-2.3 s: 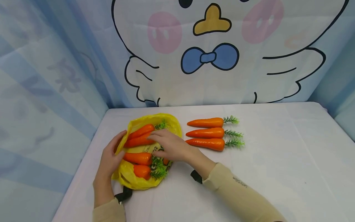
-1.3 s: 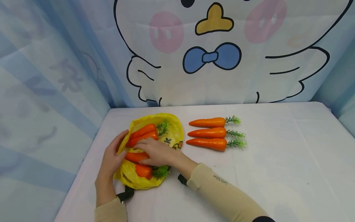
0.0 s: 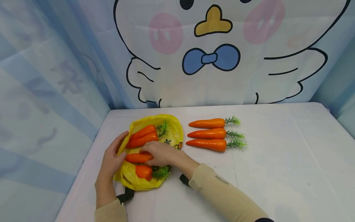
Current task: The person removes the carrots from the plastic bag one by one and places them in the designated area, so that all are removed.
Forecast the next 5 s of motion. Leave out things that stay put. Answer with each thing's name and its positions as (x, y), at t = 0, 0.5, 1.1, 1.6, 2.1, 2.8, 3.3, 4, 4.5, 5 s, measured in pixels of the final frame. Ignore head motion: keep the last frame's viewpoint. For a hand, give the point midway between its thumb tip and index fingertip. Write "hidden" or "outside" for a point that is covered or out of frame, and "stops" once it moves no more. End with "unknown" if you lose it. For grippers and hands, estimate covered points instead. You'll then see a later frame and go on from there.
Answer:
orange toy carrot: (140, 158) (146, 153) (163, 150) (183, 152) (199, 155) (208, 158) stops
right hand: (144, 157) (152, 153) (169, 152) (189, 154) (205, 156) (213, 159) (216, 159) (216, 157) (208, 154) (189, 149)

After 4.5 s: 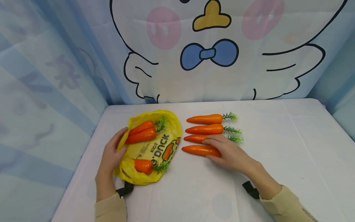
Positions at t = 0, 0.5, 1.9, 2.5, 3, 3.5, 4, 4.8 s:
orange toy carrot: (143, 166) (143, 166) (143, 166) (143, 166) (142, 166) (141, 167) (141, 165) (146, 154)
right hand: (205, 149) (187, 145) (144, 153) (141, 159) unknown

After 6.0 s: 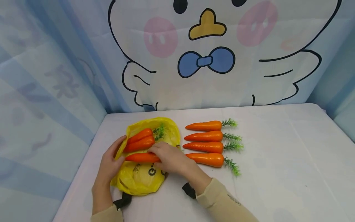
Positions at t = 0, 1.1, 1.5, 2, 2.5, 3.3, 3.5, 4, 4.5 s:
orange toy carrot: (145, 158) (166, 150) (183, 148) (201, 143) (216, 137) (234, 131) (239, 131) (244, 131) (246, 132)
right hand: (153, 158) (175, 151) (191, 149) (209, 145) (223, 139) (240, 134) (244, 133) (250, 134) (252, 133)

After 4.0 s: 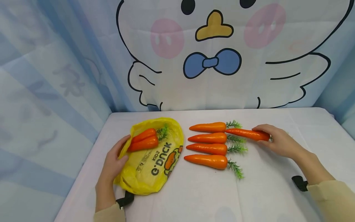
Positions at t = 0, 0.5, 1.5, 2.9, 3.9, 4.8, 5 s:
right hand: (255, 136) (257, 136) (258, 132) (239, 127) (202, 124) (174, 128) (169, 129)

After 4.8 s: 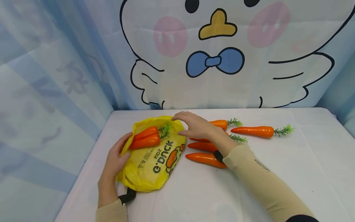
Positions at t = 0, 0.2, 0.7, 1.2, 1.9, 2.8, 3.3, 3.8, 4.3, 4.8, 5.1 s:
orange toy carrot: (146, 142) (146, 142) (146, 142) (146, 142) (146, 142) (144, 143) (145, 142) (149, 137) (161, 133) (178, 130) (187, 129)
right hand: (176, 127) (171, 128) (161, 132) (153, 134) (148, 139) (148, 141) (149, 140) (156, 136) (169, 132) (185, 131) (194, 130)

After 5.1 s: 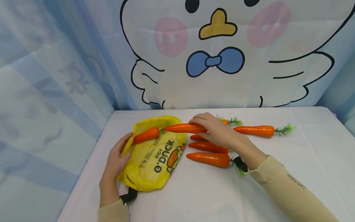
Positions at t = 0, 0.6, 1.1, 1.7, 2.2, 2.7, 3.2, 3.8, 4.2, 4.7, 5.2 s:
orange toy carrot: (188, 128) (210, 128) (227, 130) (247, 133) (259, 136) (260, 137) (258, 140) (258, 139) (258, 139) (254, 138) (254, 138)
right hand: (195, 129) (218, 130) (234, 132) (254, 136) (266, 138) (267, 139) (265, 141) (263, 141) (264, 141) (258, 136) (245, 129)

